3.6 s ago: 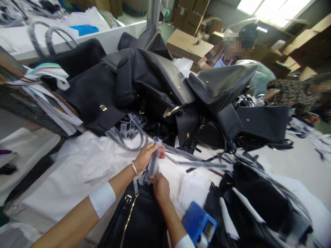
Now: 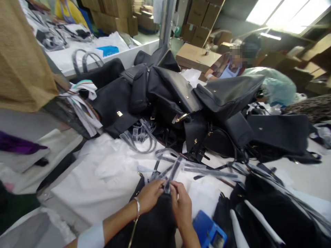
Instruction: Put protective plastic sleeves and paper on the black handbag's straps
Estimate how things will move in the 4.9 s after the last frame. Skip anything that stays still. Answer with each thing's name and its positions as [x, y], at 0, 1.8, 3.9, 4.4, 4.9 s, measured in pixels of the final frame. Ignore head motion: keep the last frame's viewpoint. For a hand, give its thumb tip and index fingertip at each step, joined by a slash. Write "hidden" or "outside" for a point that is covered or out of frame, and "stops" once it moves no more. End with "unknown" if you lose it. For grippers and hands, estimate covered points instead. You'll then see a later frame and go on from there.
black handbag with gold zipper: [154, 224] hidden [136, 239] outside outside
white wrapping paper sheet: hidden [209, 197] hidden [118, 218] [125, 229]
right hand: [173, 188]/[170, 183] [222, 195]/[221, 192] [121, 212]/[130, 202] [126, 224]/[131, 209] [137, 213]/[139, 198]

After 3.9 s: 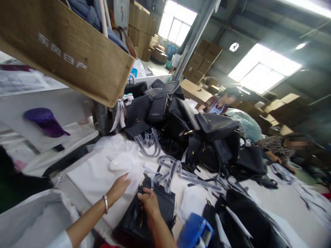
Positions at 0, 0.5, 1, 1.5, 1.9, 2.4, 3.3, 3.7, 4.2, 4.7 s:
black handbag with gold zipper: [150, 217] [152, 216] [151, 220] [152, 219] [153, 220] [154, 220] [159, 211] [160, 217] [159, 213] [158, 221]
white wrapping paper sheet: hidden [141, 196] [147, 203] [148, 201] [147, 200] [148, 199] [153, 199] [151, 206] [154, 203] [150, 207]
left hand: [133, 179]/[136, 175] [148, 196]/[153, 191] [151, 198]/[157, 192] [153, 194]/[158, 189] [152, 192]/[157, 190] [153, 193]/[156, 195] [159, 205]/[160, 200] [158, 207]/[157, 215] [161, 203]/[161, 204] [160, 200]/[160, 199]
right hand: [140, 194]/[144, 190] [150, 198]/[152, 189] [159, 190]/[160, 181] [159, 188]/[157, 185] [162, 191]/[159, 183] [157, 193]/[156, 189] [161, 193]/[161, 198] [162, 196]/[162, 202] [161, 197]/[163, 200] [164, 195]/[160, 198]

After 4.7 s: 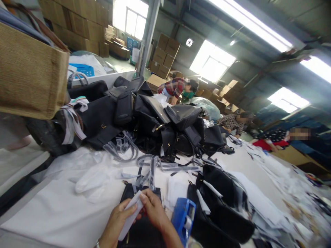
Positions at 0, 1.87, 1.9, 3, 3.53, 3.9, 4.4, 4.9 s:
black handbag with gold zipper: [141, 224] [152, 219] [152, 220] [151, 223] [147, 225] [145, 227] [144, 224] [143, 220]
white wrapping paper sheet: [131, 214] [140, 213] [140, 213] [140, 212] [141, 212] [138, 212] [137, 213] [131, 214]
left hand: [139, 203]/[140, 202] [149, 210]/[142, 205] [149, 210]/[142, 205] [149, 206]/[143, 204] [147, 207]/[145, 207] [146, 206]/[144, 208] [145, 206]/[142, 210] [140, 202]/[141, 206]
right hand: [143, 196]/[140, 200] [193, 244]/outside [192, 244]/outside outside [156, 215]/[152, 216] [152, 210]/[147, 211] [151, 209]/[149, 199] [147, 205]/[145, 198]

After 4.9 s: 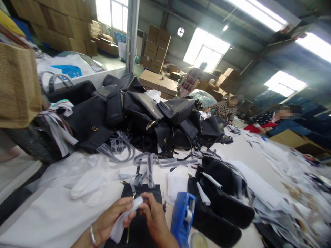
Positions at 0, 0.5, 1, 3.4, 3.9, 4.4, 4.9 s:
black handbag with gold zipper: [140, 220] [138, 219] [136, 224] [152, 220] [151, 222] [148, 223] [139, 223]
white wrapping paper sheet: [126, 216] [128, 215] [126, 211] [130, 211] stops
left hand: [136, 203]/[136, 206] [139, 202]/[137, 208] [133, 198]/[134, 202] [134, 217]/[132, 215] [135, 217]/[133, 216] [135, 212]/[133, 219] [133, 211]/[133, 214]
right hand: [143, 205]/[141, 198] [144, 198]/[142, 194] [145, 191]/[139, 196] [192, 241]/[190, 246] outside unknown

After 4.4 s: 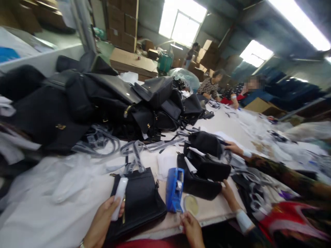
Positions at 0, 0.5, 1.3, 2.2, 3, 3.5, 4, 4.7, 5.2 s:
black handbag with gold zipper: [136, 203] [130, 205] [131, 203] [136, 193] [132, 191] stops
white wrapping paper sheet: [119, 198] [121, 199] [119, 201] [118, 201] [112, 201] stops
left hand: [123, 198]/[123, 204] [121, 198]/[123, 199] [117, 197]/[120, 202] [116, 191]/[121, 199] [107, 186]/[107, 182] [149, 191]/[151, 189] [158, 173]/[159, 167] [163, 163]/[164, 157] [164, 161]/[166, 158]

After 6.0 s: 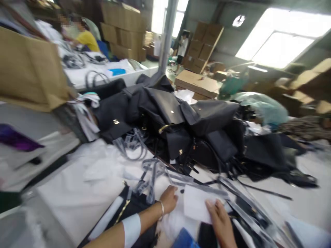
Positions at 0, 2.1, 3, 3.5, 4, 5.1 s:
black handbag with gold zipper: [127, 220] outside [127, 237] [130, 230] [119, 241] [119, 247]
white wrapping paper sheet: [199, 204] outside outside outside outside outside
right hand: [204, 202]/[205, 202] outside unknown

